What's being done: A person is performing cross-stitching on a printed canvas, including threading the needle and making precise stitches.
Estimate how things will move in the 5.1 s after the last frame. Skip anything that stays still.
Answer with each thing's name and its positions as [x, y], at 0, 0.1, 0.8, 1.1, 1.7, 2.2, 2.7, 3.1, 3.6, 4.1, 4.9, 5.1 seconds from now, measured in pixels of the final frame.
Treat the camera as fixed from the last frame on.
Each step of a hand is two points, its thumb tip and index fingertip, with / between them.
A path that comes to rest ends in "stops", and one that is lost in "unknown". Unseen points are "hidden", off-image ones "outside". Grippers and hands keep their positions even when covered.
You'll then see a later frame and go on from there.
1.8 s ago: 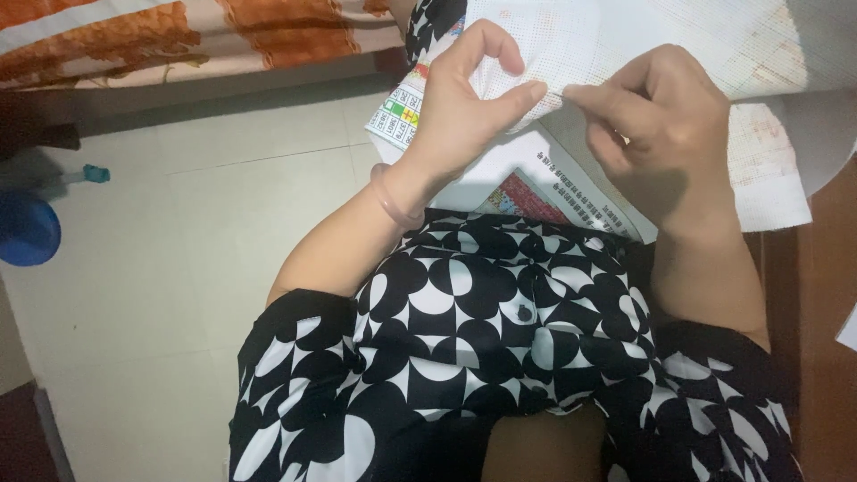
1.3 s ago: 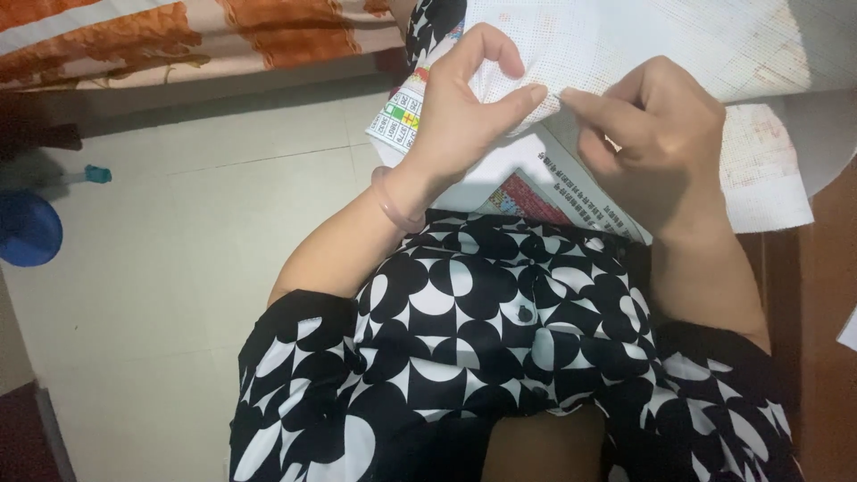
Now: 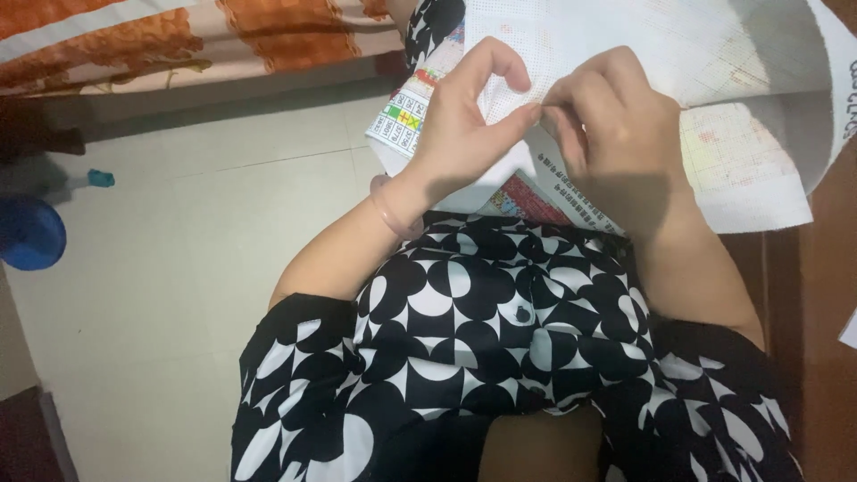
printed cross-stitch canvas: [656, 74] [677, 74] [613, 64] [612, 65] [613, 84] [611, 77] [615, 64] [584, 71] [568, 67] [560, 62] stops
sewing needle: hidden hidden [554, 110] [565, 111] [545, 118] [528, 123] [552, 123] [567, 104] [548, 116] [542, 103] [534, 108] hidden
left hand: [527, 115]/[519, 91] [527, 113]/[517, 89] [523, 107]/[510, 84] [522, 106]/[507, 86] [521, 103]/[506, 84] [520, 104]/[508, 86] [520, 104]/[507, 83] [511, 100]/[501, 77] [509, 96]/[498, 76] [503, 83]/[497, 68] stops
right hand: [552, 99]/[558, 101] [567, 90]/[562, 91] [580, 106]/[587, 98] [584, 112]/[593, 103] [544, 137]/[544, 140] [565, 115]/[569, 116] [577, 114]/[585, 107] [592, 90]/[592, 92] [565, 94]/[567, 104] [572, 86]/[561, 93] [570, 92]/[551, 97] [571, 93]/[550, 98]

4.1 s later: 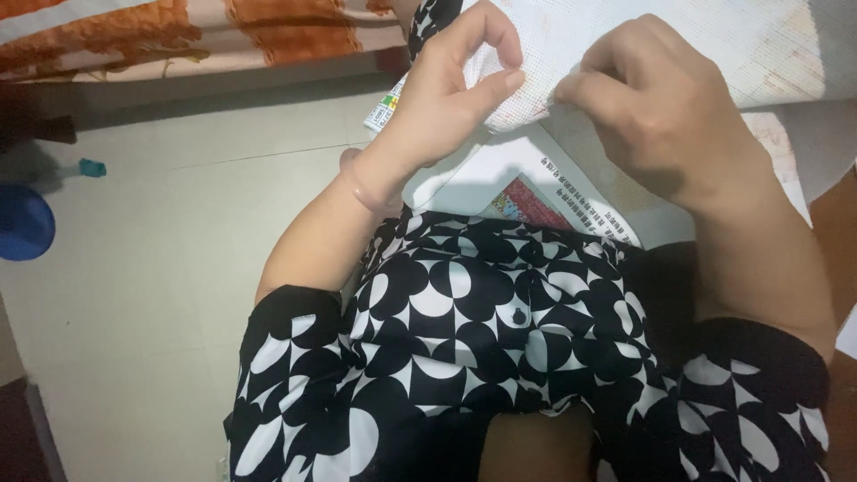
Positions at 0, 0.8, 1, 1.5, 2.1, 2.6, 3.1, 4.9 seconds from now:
printed cross-stitch canvas: [569, 60] [564, 63] [565, 63] [562, 64] [669, 61] [627, 79] [627, 98] [627, 98]
left hand: [513, 80]/[509, 64] [512, 81]/[508, 65] [512, 81]/[507, 65] [512, 84]/[508, 69] [510, 79]/[505, 61] [499, 74]/[500, 55] [481, 55]/[482, 54] [481, 61]/[477, 63]
right hand: [582, 85]/[571, 92] [579, 91]/[560, 95] [580, 92]/[559, 97] [569, 90]/[559, 100] [552, 100]/[539, 103] [503, 114]/[513, 127] [527, 70]/[523, 67] unknown

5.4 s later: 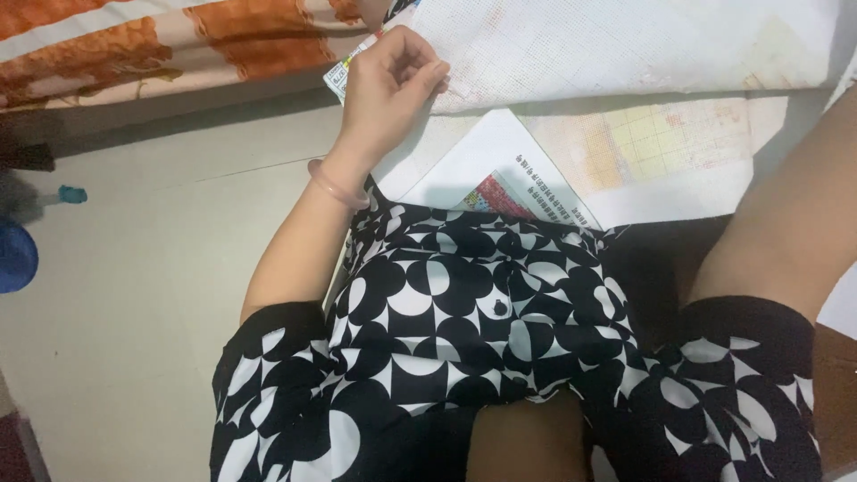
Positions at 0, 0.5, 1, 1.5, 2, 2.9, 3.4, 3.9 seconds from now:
printed cross-stitch canvas: [589, 91] [589, 91] [589, 91] [589, 91] [589, 91] [593, 92] [596, 91] [637, 89]
small dark thread snips: hidden [578, 24] [487, 80] [533, 45] [493, 82] [503, 41] [507, 38] [507, 87]
left hand: [444, 68]/[437, 67] [441, 53]/[437, 50] [444, 53]/[440, 49] [435, 51]/[432, 48] [402, 33]/[405, 28] [405, 30]/[410, 25] [470, 107]/[459, 108] [447, 107]/[436, 100]

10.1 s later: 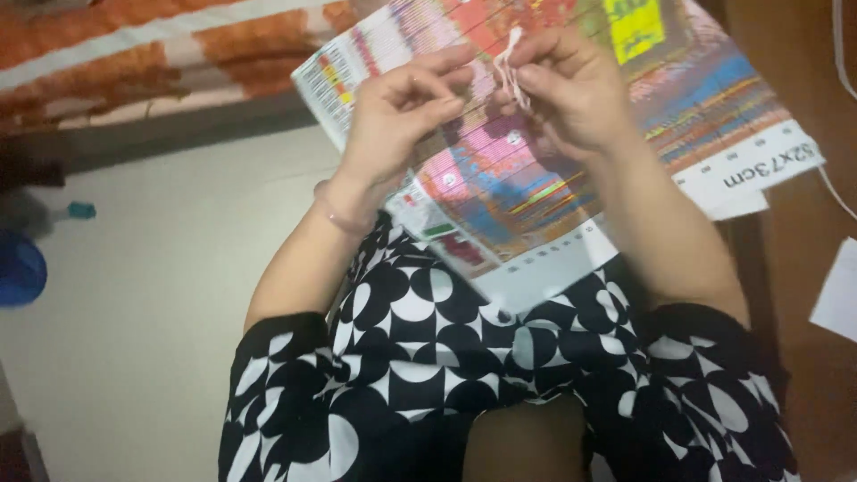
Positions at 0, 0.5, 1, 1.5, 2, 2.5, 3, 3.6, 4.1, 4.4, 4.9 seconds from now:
sewing needle: [427, 170] [473, 123] hidden hidden hidden [446, 131] hidden hidden hidden hidden hidden
pale pink embroidery thread: [512, 70] [470, 94] [465, 93] [459, 113] [473, 92] [490, 100] [467, 131] [463, 99] [458, 86] [466, 81] [454, 36]
left hand: [456, 111]/[447, 103] [463, 129]/[460, 124] [448, 111]/[446, 98] [407, 121]/[404, 114] [369, 109]/[369, 102] [437, 133]/[426, 136] [466, 120]/[464, 114] [439, 103]/[439, 95] [390, 98]/[391, 92] [383, 91]/[387, 82] [303, 80]/[306, 74]
right hand: [525, 79]/[524, 61] [484, 123]/[479, 72] [483, 109]/[480, 69] [498, 101]/[497, 54] [559, 76]/[572, 22] [552, 69]/[555, 25] [526, 63]/[529, 14] [487, 108]/[488, 102] [528, 88]/[523, 79] [560, 76]/[552, 84] [624, 45]/[583, 41]

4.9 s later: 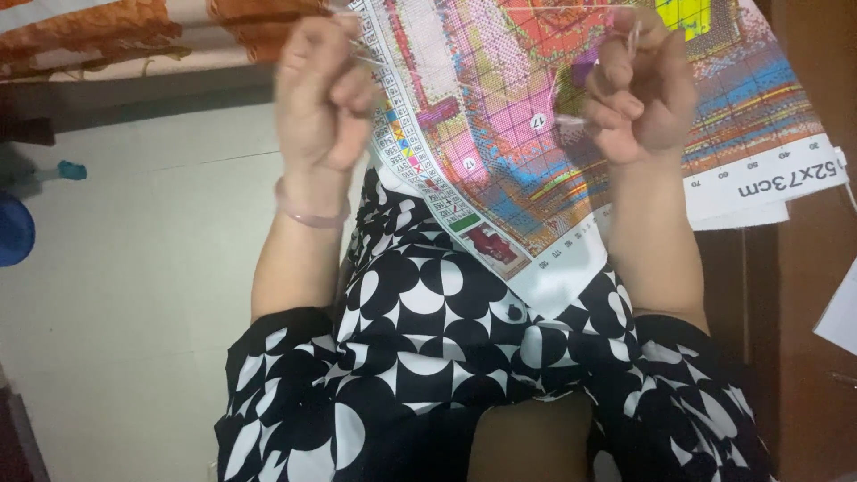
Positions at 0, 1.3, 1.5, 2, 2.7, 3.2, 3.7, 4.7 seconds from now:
sewing needle: hidden hidden hidden hidden hidden [490, 129] [501, 112] [524, 78]
pale pink embroidery thread: [495, 11] [496, 49] [496, 55] [512, 85] [501, 82] [524, 80] [523, 53] [527, 67]
left hand: [327, 45]/[332, 39] [370, 48]/[357, 47] [483, 66]/[484, 61] [511, 91]/[524, 84] [487, 86]/[504, 79] [480, 127]/[483, 126] [480, 70]/[487, 54] [510, 103]/[519, 71]
right hand: [672, 38]/[631, 30] [727, 111]/[764, 50] [620, 110]/[618, 71] [496, 90]/[510, 73] [518, 111]/[518, 100] [565, 65]/[564, 61] [568, 47]/[572, 40] [532, 89]/[537, 75]

